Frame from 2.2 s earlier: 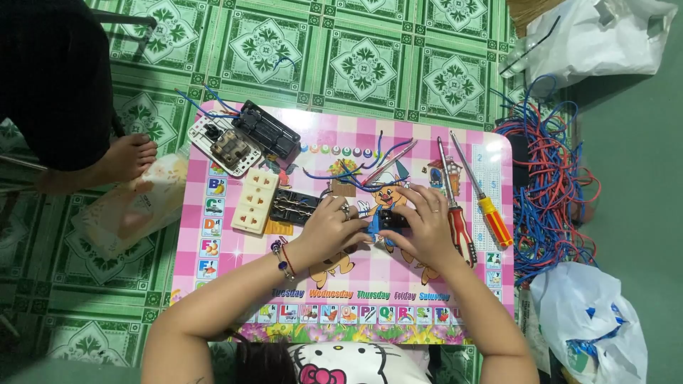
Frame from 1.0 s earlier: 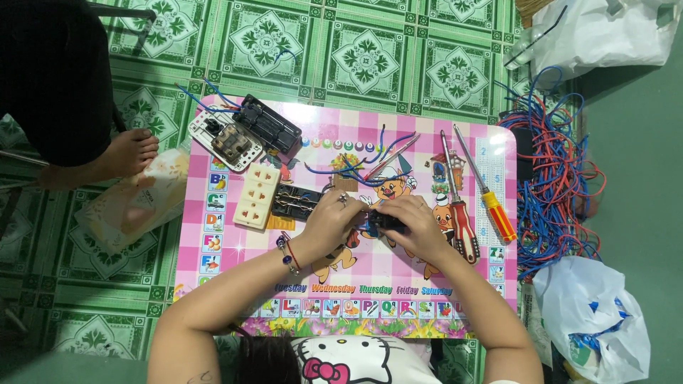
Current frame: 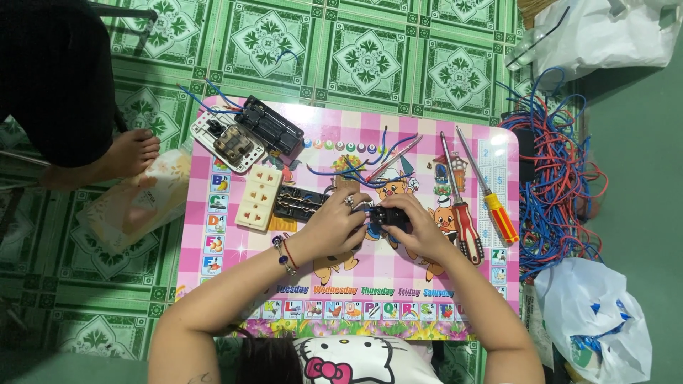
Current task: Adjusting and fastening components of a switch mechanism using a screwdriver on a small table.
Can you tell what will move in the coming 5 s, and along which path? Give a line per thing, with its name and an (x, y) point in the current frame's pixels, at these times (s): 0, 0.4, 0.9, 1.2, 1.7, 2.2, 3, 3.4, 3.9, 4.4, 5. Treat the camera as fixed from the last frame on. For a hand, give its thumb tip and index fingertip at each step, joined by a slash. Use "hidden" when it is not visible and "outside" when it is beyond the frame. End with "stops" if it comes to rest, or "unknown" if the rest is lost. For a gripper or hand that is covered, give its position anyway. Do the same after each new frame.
left hand: (366, 225)/(358, 224) (366, 224)/(360, 221) (367, 222)/(360, 217) (368, 222)/(363, 215) (368, 224)/(360, 221) (367, 230)/(360, 226) (366, 232)/(359, 230) (364, 223)/(364, 218) (368, 224)/(363, 222) (369, 224)/(366, 221) (367, 214)/(366, 210)
right hand: (384, 224)/(382, 205) (384, 224)/(382, 205) (382, 225)/(379, 208) (383, 225)/(381, 208) (377, 228)/(375, 210) (374, 231)/(372, 225) (375, 245)/(382, 208) (386, 228)/(390, 201) (386, 227)/(393, 202) (385, 228)/(391, 204) (384, 231)/(389, 210)

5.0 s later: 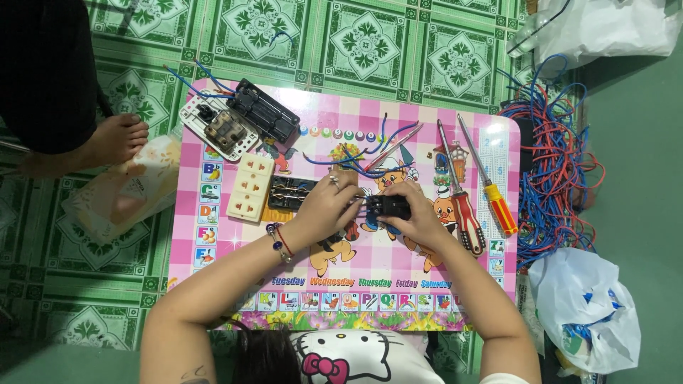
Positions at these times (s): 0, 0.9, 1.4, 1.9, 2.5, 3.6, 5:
screwdriver with stars-and-stripes handle: (460, 198) (460, 198) (460, 198) (460, 198) (460, 199) (443, 198) (441, 216)
left hand: (364, 200)/(363, 196) (360, 201)/(358, 201) (357, 204)/(356, 207) (361, 210)/(359, 204) (368, 223)/(365, 203) (371, 223)/(367, 202) (360, 202)/(361, 202)
right hand: (381, 217)/(387, 195) (379, 219)/(386, 199) (378, 225)/(384, 205) (372, 237)/(379, 200) (450, 235)/(467, 220) (445, 207)/(477, 188) (468, 246)/(470, 224)

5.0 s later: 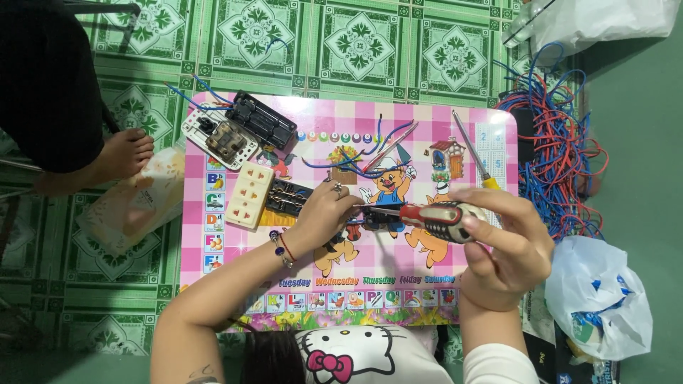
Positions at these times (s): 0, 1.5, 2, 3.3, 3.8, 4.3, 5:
screwdriver with stars-and-stripes handle: (425, 217) (422, 218) (425, 214) (431, 215) (427, 206) (459, 230) (442, 213)
left hand: (358, 205)/(359, 204) (353, 214)/(365, 202) (358, 210)/(363, 199) (365, 219)/(364, 198) (365, 218)/(363, 198) (365, 221)/(363, 201) (359, 221)/(353, 212)
right hand: (458, 245)/(459, 223) (436, 238)/(476, 226) (429, 229)/(477, 221) (438, 230)/(494, 232) (423, 226)/(488, 210) (501, 269)/(548, 256) (460, 231)/(505, 223)

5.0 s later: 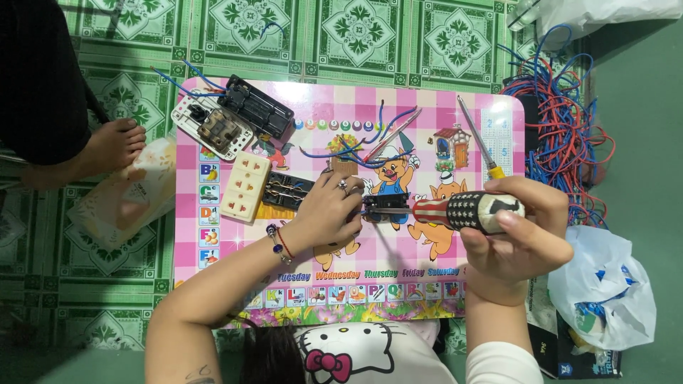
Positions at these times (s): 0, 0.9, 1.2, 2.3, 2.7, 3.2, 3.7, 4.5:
screwdriver with stars-and-stripes handle: (448, 212) (439, 220) (438, 216) (431, 215) (433, 208) (438, 204) (436, 214) (429, 224)
left hand: (359, 217)/(353, 207) (362, 211)/(356, 206) (369, 219)/(372, 188) (367, 211)/(371, 184) (369, 209)/(372, 183) (369, 208)/(370, 185) (369, 208)/(369, 188) (370, 210)/(372, 183)
right hand: (467, 231)/(515, 222) (441, 241)/(479, 228) (458, 236)/(476, 211) (434, 226)/(489, 217) (465, 226)/(493, 205) (468, 223)/(490, 197) (450, 242)/(473, 215) (463, 250)/(478, 233)

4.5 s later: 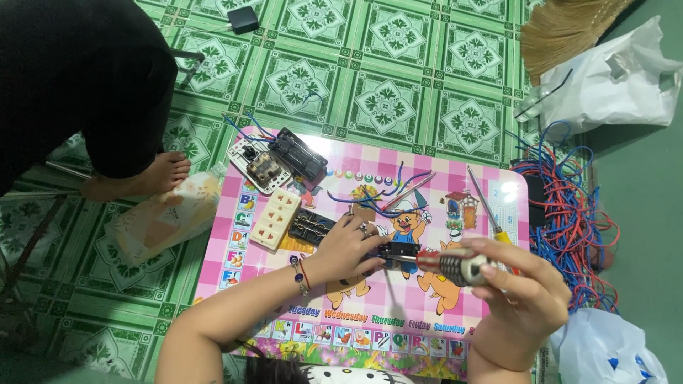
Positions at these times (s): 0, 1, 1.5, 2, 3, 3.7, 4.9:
right hand: (469, 287)/(482, 272) (481, 276)/(495, 262) (457, 289)/(497, 277) (469, 290)/(497, 268) (458, 294)/(490, 266) (459, 296)/(493, 268) (467, 292)/(498, 255)

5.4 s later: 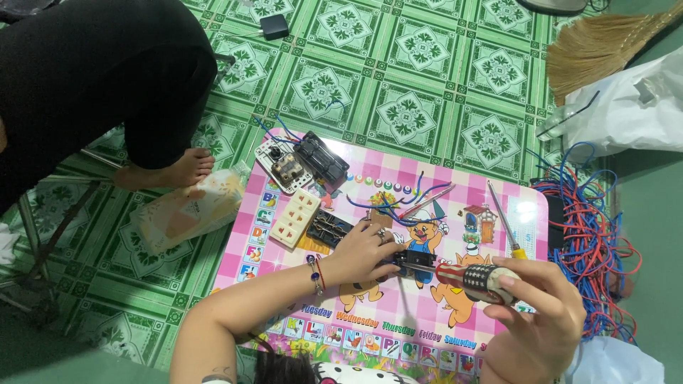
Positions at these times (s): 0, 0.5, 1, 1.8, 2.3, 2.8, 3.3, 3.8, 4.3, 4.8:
right hand: (482, 311)/(506, 279) (509, 300)/(508, 271) (481, 306)/(505, 274) (468, 308)/(511, 278) (474, 295)/(519, 280) (463, 299)/(509, 276) (468, 292)/(497, 276) (471, 300)/(490, 275) (476, 309)/(485, 281) (473, 305)/(484, 278)

